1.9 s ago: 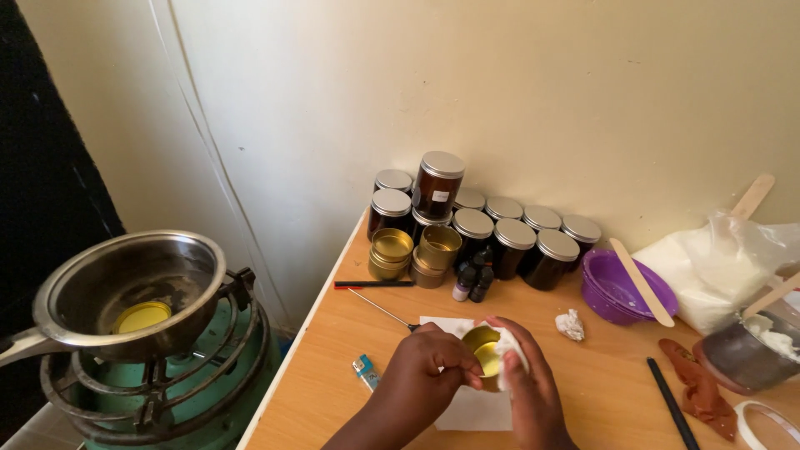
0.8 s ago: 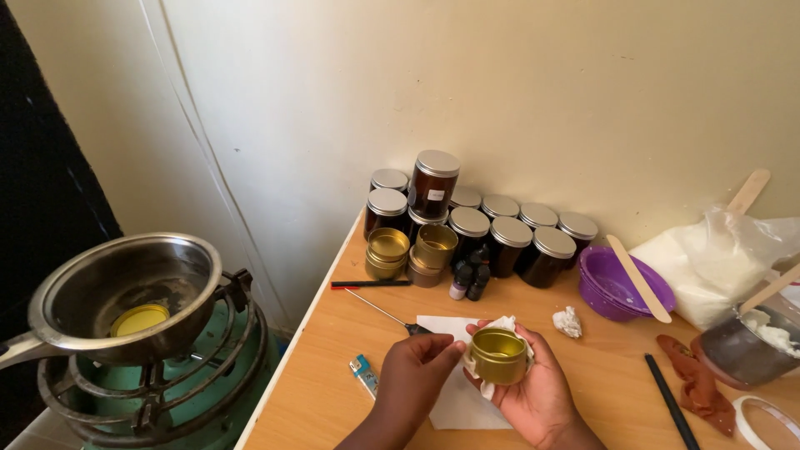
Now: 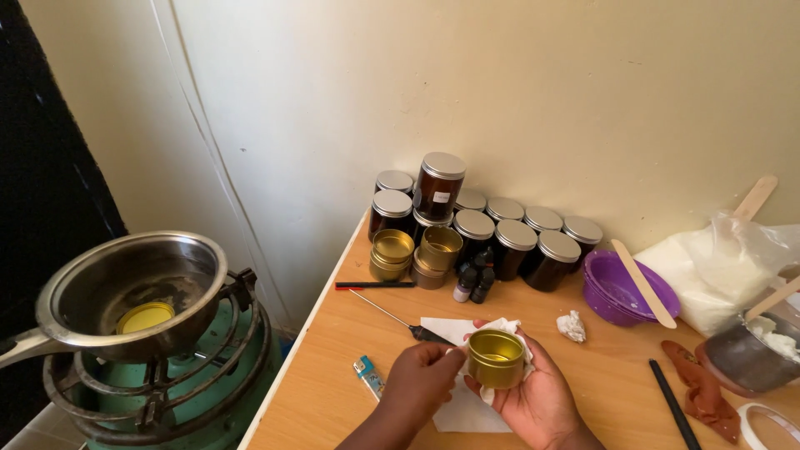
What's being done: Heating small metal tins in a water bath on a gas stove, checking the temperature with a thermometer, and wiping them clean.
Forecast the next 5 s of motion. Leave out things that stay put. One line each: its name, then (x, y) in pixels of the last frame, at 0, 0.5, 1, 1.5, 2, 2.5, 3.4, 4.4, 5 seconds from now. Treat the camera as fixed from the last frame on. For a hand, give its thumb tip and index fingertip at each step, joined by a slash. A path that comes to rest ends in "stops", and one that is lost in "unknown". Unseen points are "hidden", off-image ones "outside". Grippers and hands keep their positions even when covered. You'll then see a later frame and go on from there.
small gold metal tin: (495, 357) (489, 361) (489, 350) (470, 346) (434, 327) (435, 343) (445, 345) (432, 333) (451, 345)
crumpled white tissue: (502, 330) (494, 333) (507, 345) (503, 352) (509, 339) (437, 377) (434, 383) (429, 372) (432, 373)
left hand: (460, 350)/(460, 365) (454, 359)/(439, 368) (474, 366)/(456, 332) (478, 372)/(457, 333) (421, 309)/(436, 314) (422, 305)/(434, 331) (434, 314)/(432, 350) (417, 304)/(423, 340) (435, 313)/(434, 351)
right hand: (517, 328)/(477, 325) (510, 330)/(466, 331) (517, 330)/(492, 324) (498, 331)/(488, 329) (557, 328)/(521, 309) (431, 395)/(436, 347) (412, 410)/(446, 344) (452, 394)/(445, 344) (445, 412)/(427, 353)

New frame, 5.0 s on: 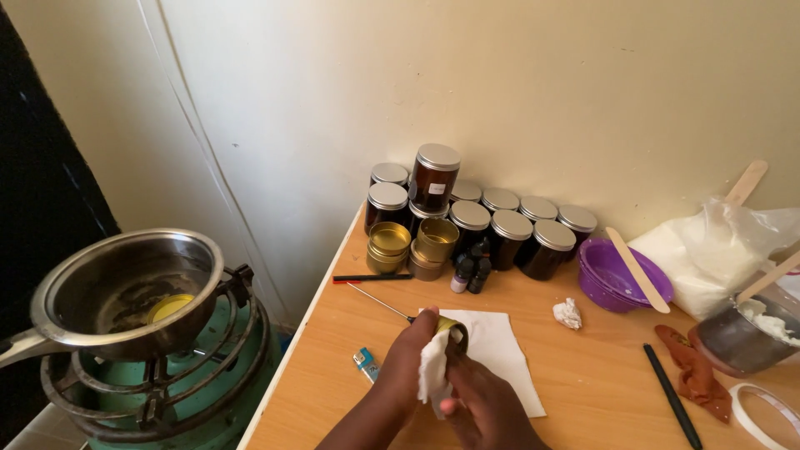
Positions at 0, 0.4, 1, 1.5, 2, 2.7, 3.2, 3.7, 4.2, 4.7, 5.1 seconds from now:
small gold metal tin: (450, 336) (442, 346) (452, 341) (422, 329) (416, 326) (431, 341) (443, 347) (441, 347) (444, 347) (436, 345) (435, 363)
crumpled white tissue: (432, 365) (457, 369) (464, 359) (493, 338) (485, 341) (442, 347) (447, 369) (452, 343) (468, 342) (483, 340) (443, 338)
left hand: (434, 306)/(434, 343) (429, 312)/(432, 343) (438, 315)/(439, 340) (400, 296)/(417, 312) (396, 295)/(422, 317) (417, 305)/(432, 330) (425, 318)/(429, 347) (427, 321)/(425, 347) (426, 315)/(434, 345) (416, 302)/(433, 329) (409, 300)/(440, 353)
right hand: (446, 402)/(427, 345) (458, 401)/(455, 424) (435, 391)/(431, 363) (496, 340)/(483, 331) (496, 349)/(495, 316) (440, 409)/(433, 357) (450, 405)/(426, 350) (425, 404)/(442, 340) (434, 397)/(445, 337) (507, 344)/(491, 328) (463, 376)/(439, 358)

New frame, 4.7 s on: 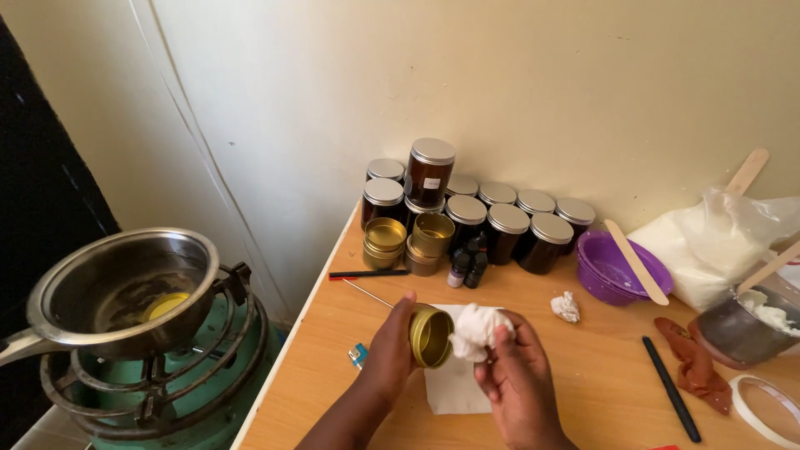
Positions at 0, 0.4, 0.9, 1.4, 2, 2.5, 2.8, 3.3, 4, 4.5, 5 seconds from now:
small gold metal tin: (431, 336) (431, 355) (449, 353) (454, 336) (435, 314) (460, 337) (453, 339) (415, 309) (260, 292) (158, 281) (160, 271)
crumpled white tissue: (479, 331) (437, 330) (469, 320) (491, 319) (487, 315) (467, 306) (441, 383) (483, 302) (491, 288) stops
left hand: (411, 294)/(429, 321) (404, 292)/(435, 344) (434, 305)/(446, 355) (462, 355)/(455, 327) (413, 318)/(413, 319) (446, 336)/(436, 333) (435, 320)/(427, 326) (393, 296)/(394, 301) (131, 254)/(139, 251) (138, 274)/(142, 268) (243, 242)/(240, 224)
right hand: (503, 334)/(488, 319) (458, 367)/(433, 349) (469, 345)/(466, 324) (484, 335)/(481, 323) (496, 332)/(501, 313) (467, 350)/(469, 304) (472, 331)/(439, 327) (499, 318)/(494, 300) (507, 324)/(507, 307) (510, 328)/(507, 312) (500, 324)/(501, 312)

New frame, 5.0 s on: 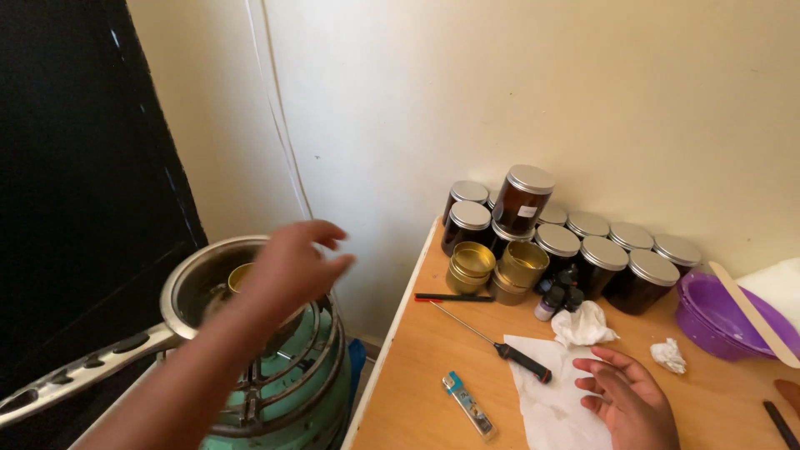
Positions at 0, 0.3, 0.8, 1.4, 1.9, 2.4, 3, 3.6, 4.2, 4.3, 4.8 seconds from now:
crumpled white tissue: (582, 325) (582, 325) (577, 322) (594, 320) (659, 346) (652, 350) (655, 327) (679, 346) stops
white paper towel sheet: (555, 396) (555, 396) (555, 396) (555, 396) (555, 396) (555, 396) (555, 396) (569, 403) (612, 316) (557, 356) (583, 439)
left hand: (352, 259)/(346, 240) (499, 346)/(489, 329) (568, 386)/(562, 365) (569, 388)/(568, 372) (573, 388)/(571, 372) (571, 387)/(569, 372) (519, 339)/(531, 332) (448, 313)/(523, 310) (463, 318)/(534, 323) (472, 318)/(548, 327) (622, 428)/(621, 419)
right hand: (595, 365)/(593, 351) (569, 375)/(566, 365) (600, 354)/(584, 332) (625, 339)/(610, 329) (684, 350)/(662, 334) (650, 355)/(664, 355) (655, 340)/(631, 328) (600, 370)/(613, 376) (647, 380)/(650, 366) (598, 434)/(586, 392) (599, 411)/(587, 420)

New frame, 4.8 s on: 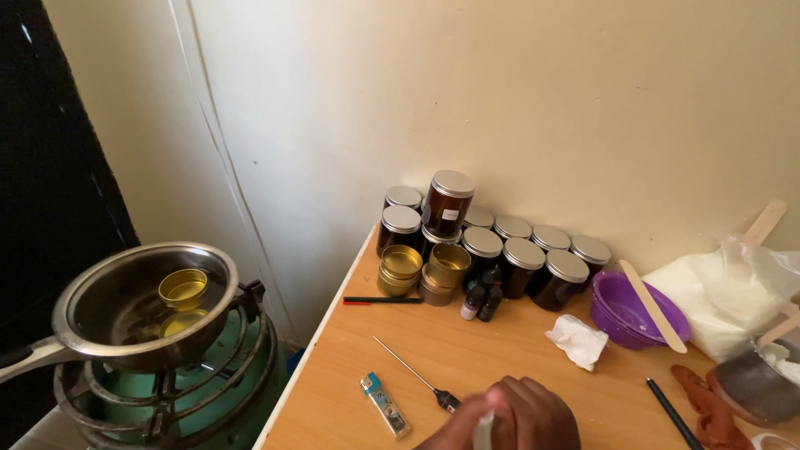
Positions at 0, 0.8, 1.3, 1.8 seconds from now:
white paper towel sheet: (484, 430) (497, 377) (478, 389) (492, 361)
left hand: (507, 415)/(507, 407) (507, 405)/(519, 382) (498, 402)/(484, 385) (461, 350)/(466, 365)
right hand: (501, 403)/(495, 412) (556, 357)/(538, 346) (504, 364)/(484, 361) (533, 365)/(534, 343)

